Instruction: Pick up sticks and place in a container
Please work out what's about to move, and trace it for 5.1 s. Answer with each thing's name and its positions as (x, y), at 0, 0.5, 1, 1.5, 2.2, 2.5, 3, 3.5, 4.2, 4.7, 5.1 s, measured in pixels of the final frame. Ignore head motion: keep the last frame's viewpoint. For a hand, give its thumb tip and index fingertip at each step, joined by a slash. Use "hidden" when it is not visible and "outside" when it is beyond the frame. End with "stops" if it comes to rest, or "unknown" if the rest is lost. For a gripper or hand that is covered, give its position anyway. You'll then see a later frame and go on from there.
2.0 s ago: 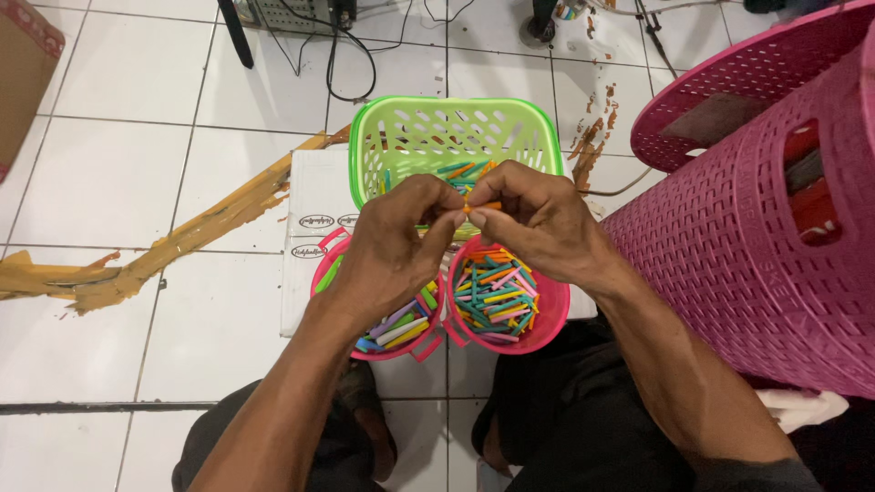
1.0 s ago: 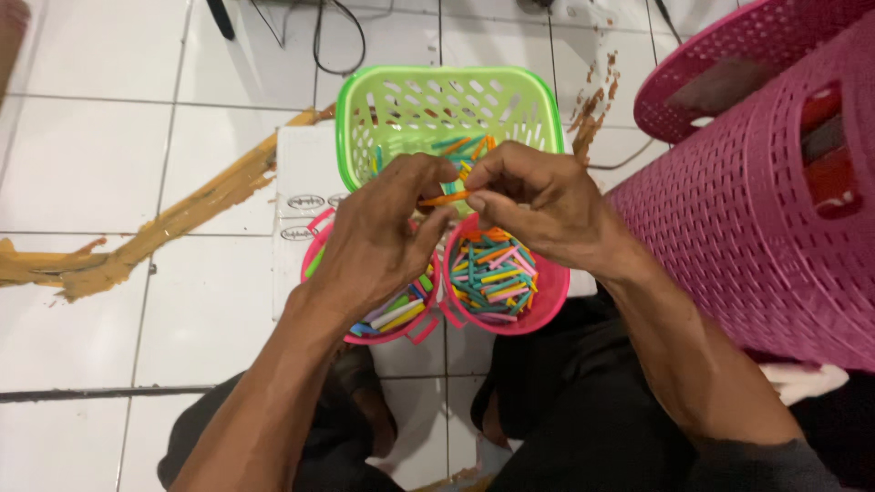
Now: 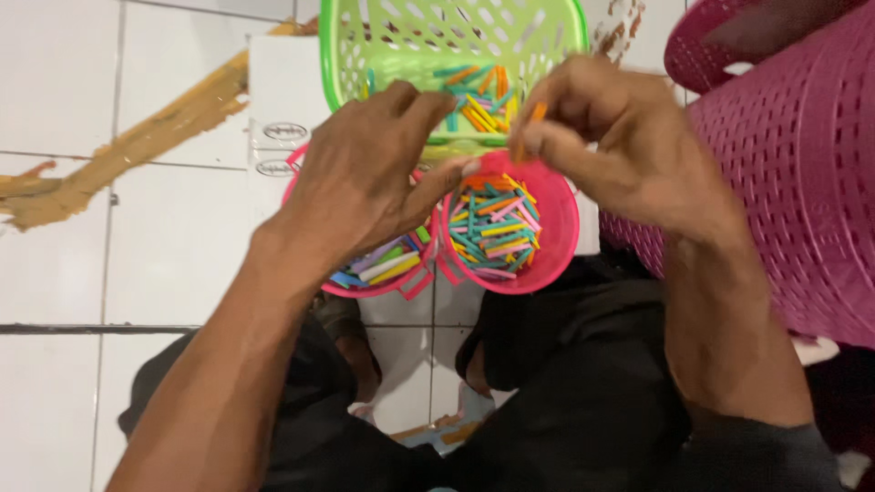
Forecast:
yellow stick: hidden hidden hidden hidden hidden hidden hidden hidden (469, 137) (505, 143) (499, 141)
left hand: (474, 164)/(449, 110) (432, 163)/(426, 130) (354, 109)/(342, 73) (331, 130)/(348, 125) (324, 150)/(341, 128) (323, 148)/(341, 125) (332, 137)/(346, 128) (340, 137)/(344, 129) (449, 147)/(459, 127) (470, 149)/(482, 139) (477, 156)/(481, 146)
right hand: (522, 130)/(519, 136) (479, 244)/(476, 236) (488, 251)/(482, 248) (402, 91)/(387, 100) (392, 100)/(385, 106) (400, 102)/(390, 106) (415, 108)/(401, 104) (432, 84)/(426, 80) (473, 148)/(464, 137) (494, 155)/(487, 137) (503, 151)/(492, 139)

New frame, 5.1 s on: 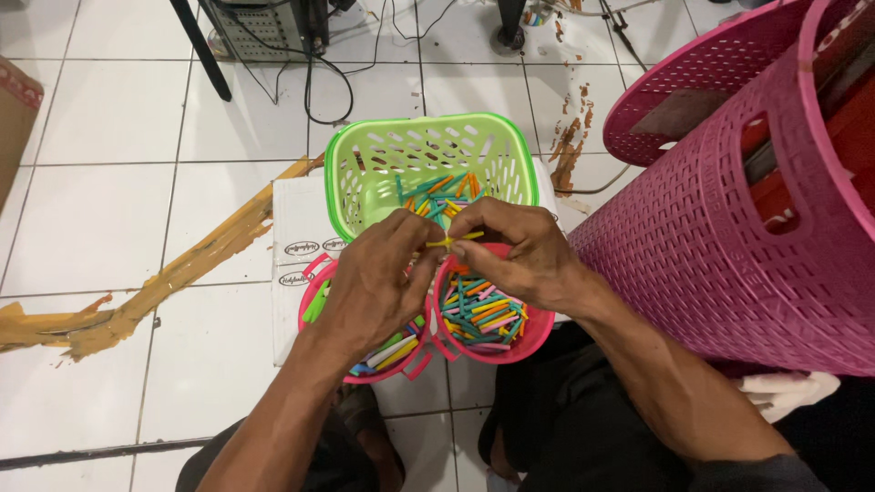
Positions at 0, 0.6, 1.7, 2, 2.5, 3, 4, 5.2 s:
yellow stick: (455, 239) (436, 255) hidden hidden hidden hidden hidden hidden
teal stick: hidden hidden hidden hidden hidden hidden (392, 185) (466, 234)
left hand: (441, 252)/(442, 245) (442, 261)/(444, 250) (395, 213)/(399, 200) (420, 230)/(425, 222) (396, 226)/(393, 215) (368, 249)/(367, 242) (365, 253)/(371, 233) (432, 249)/(437, 233)
right hand: (459, 246)/(450, 238) (454, 250)/(445, 244) (514, 312)/(521, 321) (515, 316)/(515, 324) (508, 307)/(526, 312) (418, 192)/(415, 196) (403, 190)/(398, 181) (453, 244)/(445, 233)

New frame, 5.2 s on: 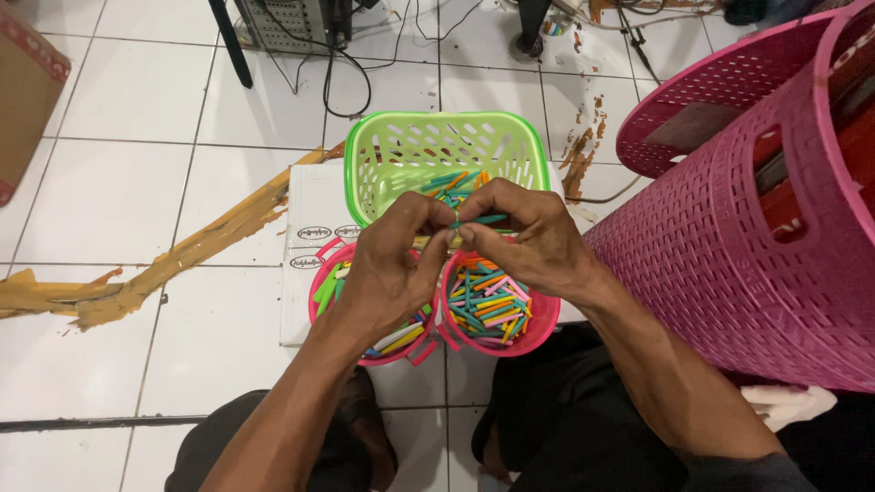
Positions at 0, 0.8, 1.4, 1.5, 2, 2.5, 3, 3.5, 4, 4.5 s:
teal stick: (481, 220) (472, 226) (449, 240) (454, 239) (445, 229) (447, 241) hidden hidden hidden hidden
left hand: (448, 232)/(454, 216) (448, 240)/(448, 229) (452, 250)/(451, 241) (448, 249)/(451, 242) (440, 239)/(435, 229) (461, 249)/(461, 248) (435, 244)/(438, 237) (423, 254)/(425, 242) (395, 249)/(404, 239) (393, 271)/(406, 247)
right hand: (467, 229)/(461, 218) (466, 235)/(459, 227) (464, 241)/(457, 235) (465, 240)/(456, 236) (456, 241)/(451, 222) (465, 248)/(468, 250) (501, 316)/(500, 322) (498, 317)/(504, 321) (477, 186)/(469, 187) (463, 190)/(448, 189)

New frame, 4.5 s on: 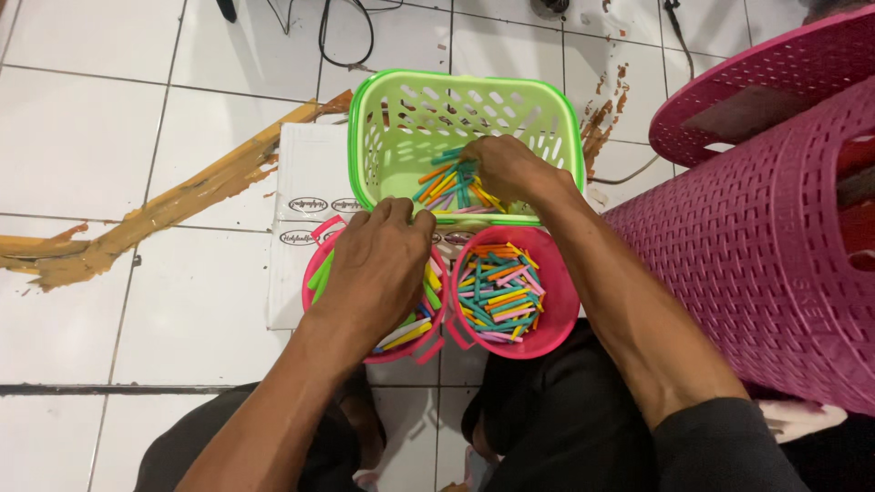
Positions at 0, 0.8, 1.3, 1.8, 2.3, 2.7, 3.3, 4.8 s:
teal stick: hidden hidden hidden hidden (474, 170) (512, 217) (530, 225) (489, 228)
left hand: (403, 259)/(419, 232) (409, 261)/(421, 231) (414, 260)/(421, 231) (412, 263)/(421, 238) (422, 233)/(439, 198) (480, 226)/(485, 219) (490, 238)/(499, 236) (498, 244)/(488, 246)
right hand: (480, 165)/(462, 162) (484, 169)/(463, 160) (471, 169)/(456, 161) (474, 177)/(472, 168) (501, 174)/(493, 177) (507, 229)/(490, 210) (509, 232)/(501, 219) (503, 266)/(497, 231)

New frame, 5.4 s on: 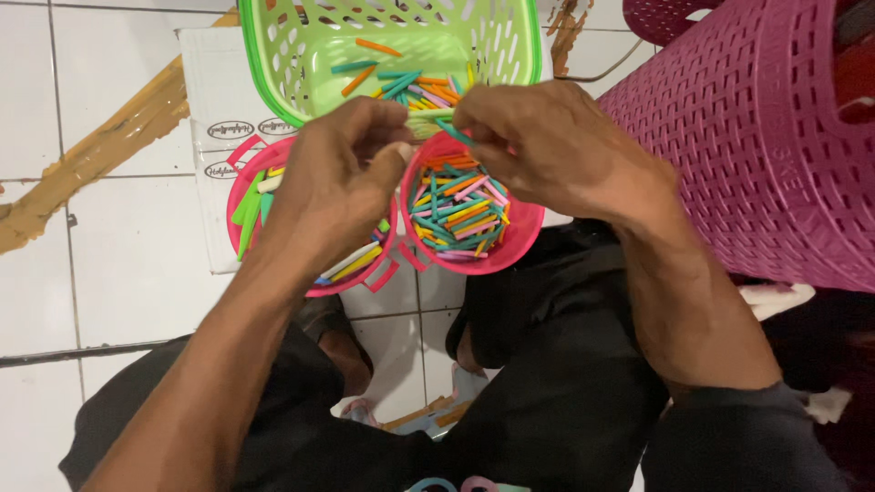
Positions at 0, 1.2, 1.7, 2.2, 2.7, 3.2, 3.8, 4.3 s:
teal stick: (455, 133) hidden (510, 212) stops
orange stick: (377, 48) (377, 48) (377, 48) (389, 70) (405, 99) (426, 138) (435, 117) (446, 106)
left hand: (404, 145)/(410, 121) (350, 140)/(333, 144) (336, 166)/(340, 124) (346, 164)/(336, 144) (350, 135)/(354, 79) (397, 143)/(410, 128) (393, 126)/(413, 99) (396, 122)/(402, 112)
right hand: (488, 144)/(502, 143) (497, 209)/(493, 214) (394, 59)/(400, 65) (391, 52)/(397, 49) (427, 111)/(429, 126) (432, 157)/(423, 142) (413, 133)/(407, 117) (430, 118)/(416, 102)

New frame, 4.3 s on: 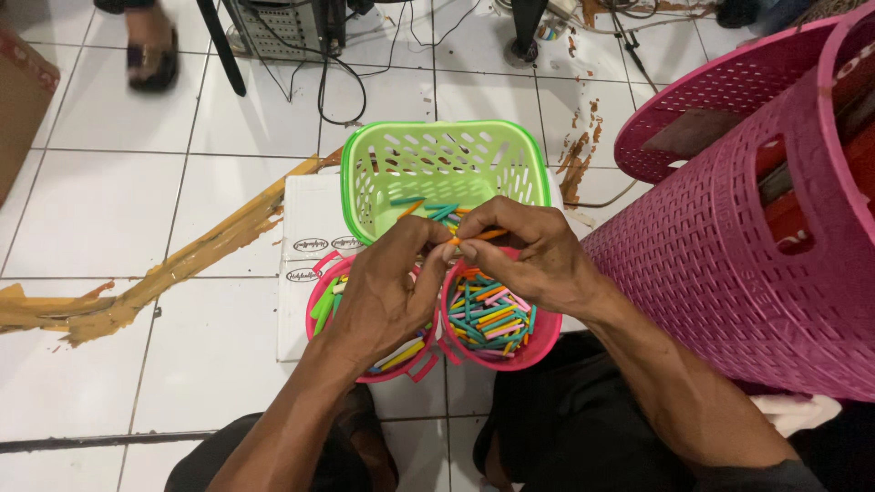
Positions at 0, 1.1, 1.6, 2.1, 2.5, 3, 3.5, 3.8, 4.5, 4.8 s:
orange stick: (480, 236) (452, 256) (473, 236) hidden hidden hidden hidden hidden hidden hidden
teal stick: (406, 201) (406, 201) (406, 201) (406, 201) (406, 201) (406, 201) (406, 201) (406, 201) (423, 169) (460, 233)
left hand: (447, 249)/(451, 242) (457, 263)/(459, 252) (468, 253)/(478, 248) (448, 257)/(446, 245) (435, 258)/(432, 237) (419, 254)/(410, 244) (385, 261)/(385, 257) (378, 273)/(385, 258) (380, 264)/(390, 245) (379, 231)/(389, 207)
right hand: (469, 246)/(460, 235) (469, 249)/(459, 250) (468, 247)/(464, 240) (521, 298)/(510, 289) (530, 286)/(516, 279) (530, 285)/(532, 299) (454, 205)/(446, 204) (415, 201)/(407, 201) (436, 189)/(436, 184) (474, 249)/(464, 245)

